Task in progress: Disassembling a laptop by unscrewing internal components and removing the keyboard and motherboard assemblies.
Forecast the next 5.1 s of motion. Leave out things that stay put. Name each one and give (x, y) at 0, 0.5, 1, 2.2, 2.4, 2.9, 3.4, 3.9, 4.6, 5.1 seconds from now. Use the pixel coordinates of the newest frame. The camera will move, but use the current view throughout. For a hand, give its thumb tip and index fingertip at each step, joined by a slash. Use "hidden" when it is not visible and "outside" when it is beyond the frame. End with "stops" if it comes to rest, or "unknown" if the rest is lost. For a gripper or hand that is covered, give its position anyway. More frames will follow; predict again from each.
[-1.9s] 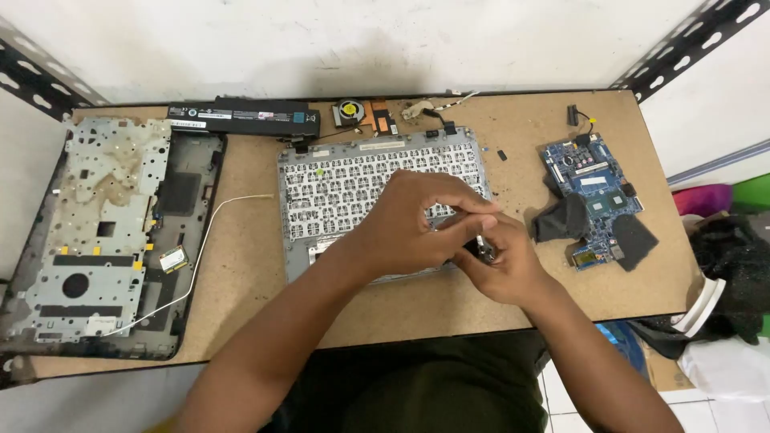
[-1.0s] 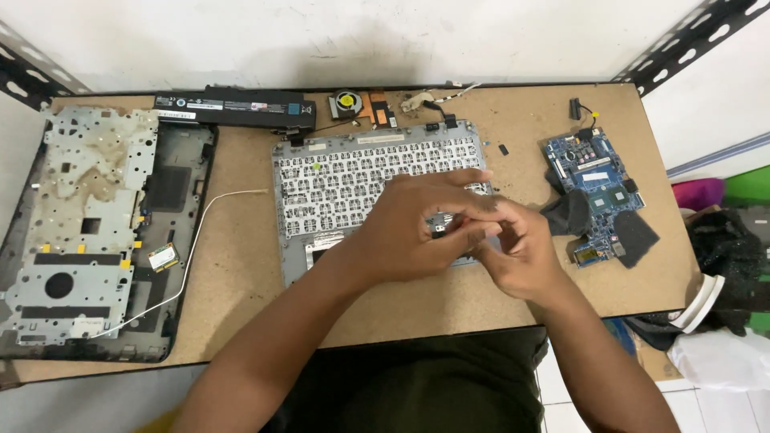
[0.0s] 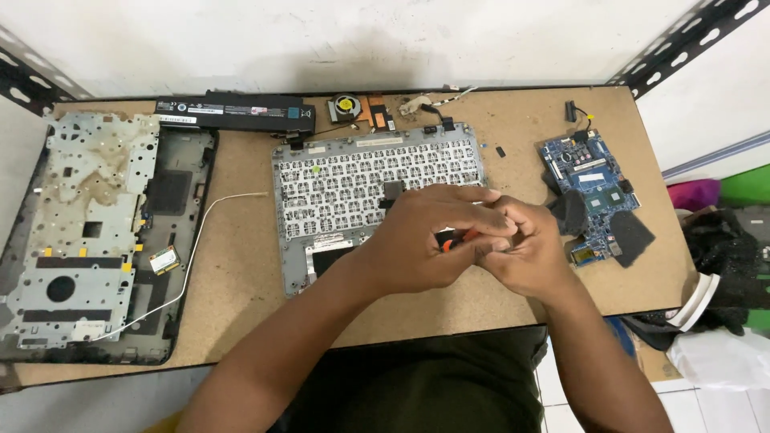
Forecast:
orange and black screwdriver: (469, 236) (473, 224) (472, 225) (466, 222) (460, 221) (457, 225) (562, 198) (570, 183) (584, 187) (600, 185)
left hand: (498, 241)/(509, 230) (489, 225)/(496, 215) (491, 227)/(495, 214) (484, 224)/(489, 211) (480, 223)/(484, 215) (486, 227)/(488, 224) (470, 202)/(473, 183) (461, 198)/(462, 194) (457, 200)/(458, 197) (455, 198)/(456, 198)
right hand: (467, 239)/(478, 236) (454, 233)/(460, 215) (459, 244)/(467, 196) (458, 231)/(441, 220) (459, 226)/(464, 235) (464, 232)/(471, 238) (570, 196)/(567, 175) (580, 175)/(574, 168) (599, 183)/(595, 153) (621, 174)/(617, 153)

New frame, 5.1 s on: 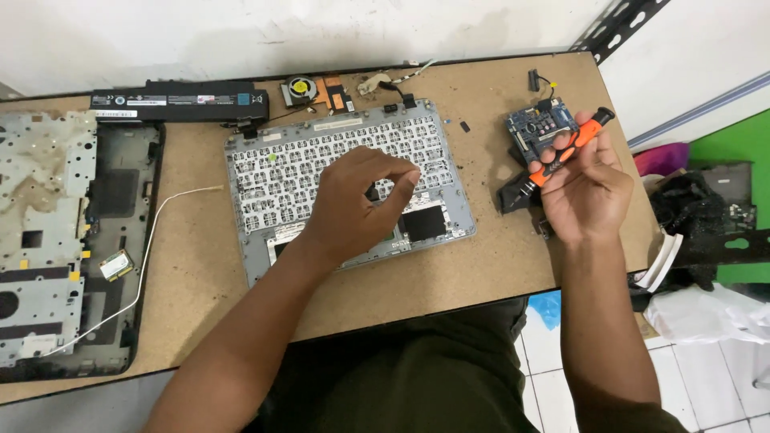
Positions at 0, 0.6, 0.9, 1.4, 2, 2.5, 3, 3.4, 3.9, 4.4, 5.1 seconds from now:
orange and black screwdriver: (565, 154) (541, 170) (535, 177) (521, 190) (485, 201) (489, 201) (521, 180) (485, 178) (477, 164) (419, 144) (414, 152)
left hand: (415, 177)/(417, 177) (406, 268)/(430, 191) (338, 217)/(340, 183) (325, 277)/(314, 237) (328, 278)/(310, 216) (324, 278)/(294, 209) (322, 279)/(296, 216) (330, 279)/(301, 210) (341, 208)/(347, 189) (362, 215)/(363, 198) (376, 216)/(369, 210)
right hand: (585, 142)/(580, 120) (557, 165)/(549, 138) (547, 172)/(548, 155) (515, 185)/(517, 172) (472, 199)/(467, 205) (472, 187)/(467, 197) (525, 173)/(508, 162) (485, 182)/(488, 182) (481, 165)/(480, 159) (422, 133)/(419, 114) (417, 139)/(414, 122)

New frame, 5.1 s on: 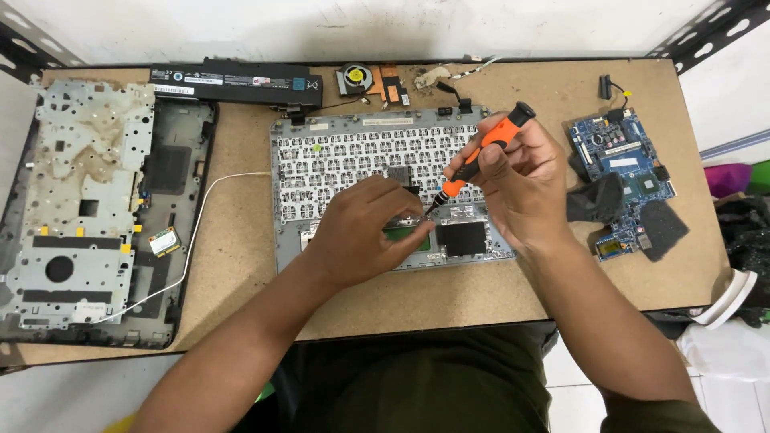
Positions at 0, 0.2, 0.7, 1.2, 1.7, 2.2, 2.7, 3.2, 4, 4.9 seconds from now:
orange and black screwdriver: (480, 156) (474, 160) (492, 156) (497, 156) (499, 161) (497, 161) (487, 188) (486, 198) (492, 200) (497, 191)
left hand: (431, 220)/(424, 212) (430, 219)/(422, 214) (429, 219)/(431, 210) (427, 218)/(428, 212) (429, 217)/(431, 214) (422, 208)/(426, 206) (398, 178)/(406, 185) (392, 176)/(407, 167) (391, 178)/(407, 173) (394, 182)/(405, 175)
right hand: (487, 144)/(483, 124) (479, 151)/(475, 131) (501, 146)/(496, 126) (517, 147)/(507, 128) (515, 156)/(506, 132) (514, 162)/(507, 137) (493, 200)/(508, 177) (484, 216)/(501, 190) (499, 217)/(515, 194) (509, 205)/(526, 178)

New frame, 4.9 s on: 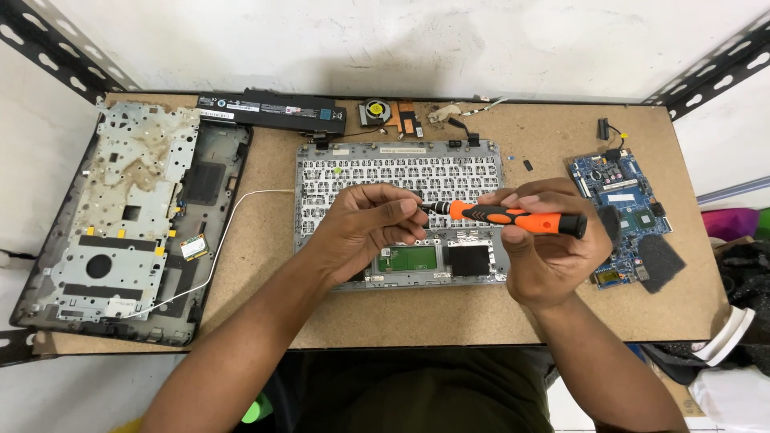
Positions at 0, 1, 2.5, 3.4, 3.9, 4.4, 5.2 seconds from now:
orange and black screwdriver: (502, 216) (494, 204) (489, 207) (486, 205) (492, 204) (480, 217) (385, 245)
left hand: (409, 205)/(420, 199) (411, 205)/(416, 191) (410, 202)/(416, 185) (409, 202)/(411, 186) (410, 204)/(412, 187) (385, 171)/(393, 178) (383, 173)/(387, 199)
right hand: (511, 228)/(528, 206) (502, 211)/(515, 192) (493, 215)/(506, 197) (488, 210)/(500, 195) (495, 210)/(506, 193) (474, 227)/(489, 206) (378, 255)/(375, 233)

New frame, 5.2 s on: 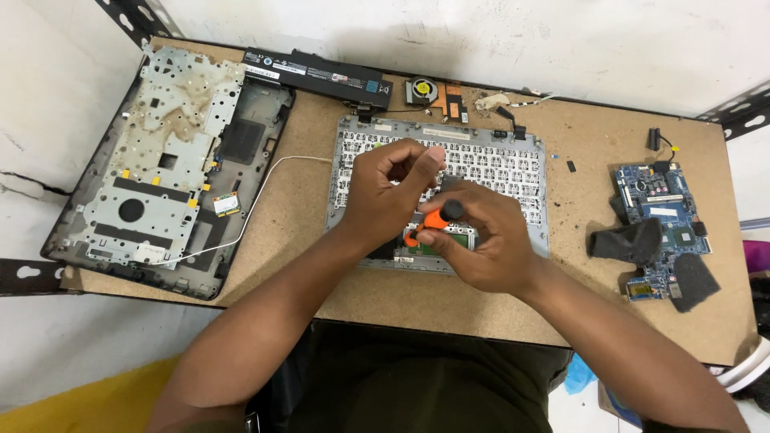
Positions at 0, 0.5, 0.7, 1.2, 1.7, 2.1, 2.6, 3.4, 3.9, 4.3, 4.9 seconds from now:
orange and black screwdriver: (432, 223) (429, 221) (428, 220) (427, 224) (425, 225) (423, 221) (415, 233) (406, 230) (408, 231) stops
left hand: (438, 148)/(437, 176) (436, 145)/(438, 177) (433, 144)/(438, 177) (434, 146)/(436, 178) (432, 146)/(438, 177) (441, 176)/(456, 168) (446, 219)/(485, 192) (436, 216)/(478, 198) (437, 216)/(480, 188) (440, 225)/(487, 191) (443, 219)/(485, 175)
right hand: (423, 231)/(423, 209) (414, 232)/(418, 208) (414, 230)/(417, 209) (413, 234)/(417, 210) (408, 234)/(412, 210) (412, 233)/(409, 214) (407, 239)/(393, 222) (401, 237)/(388, 214) (407, 238)/(396, 219) (405, 242)/(400, 211) (417, 243)/(404, 226)

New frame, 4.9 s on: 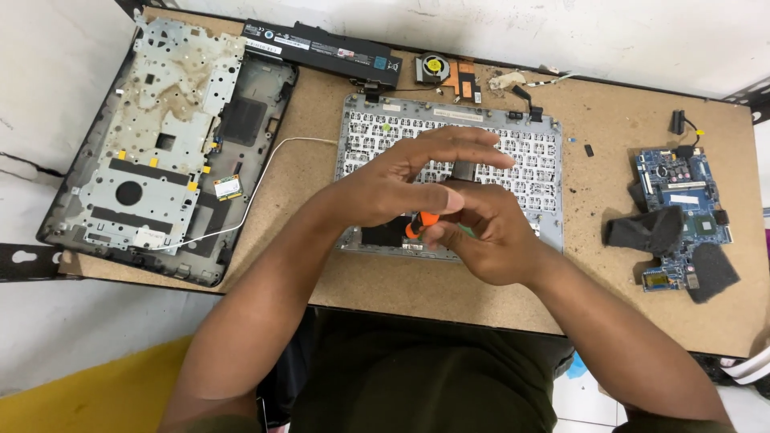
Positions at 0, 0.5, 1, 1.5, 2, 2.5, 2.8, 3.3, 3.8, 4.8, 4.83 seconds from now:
left hand: (460, 202)/(506, 155) (461, 209)/(508, 160) (462, 226)/(510, 171) (462, 227)/(509, 171) (463, 213)/(504, 160) (460, 216)/(506, 160) (464, 225)/(514, 166) (458, 202)/(507, 139) (459, 187)/(505, 143) (458, 204)/(506, 158) (458, 203)/(506, 157)
right hand: (429, 228)/(416, 210) (427, 225)/(403, 217) (421, 239)/(428, 219) (425, 232)/(412, 218) (428, 226)/(422, 210) (439, 227)/(419, 205) (421, 234)/(420, 217) (432, 218)/(417, 203) (432, 221)/(408, 208) (416, 223)/(418, 214) (415, 223)/(418, 213)

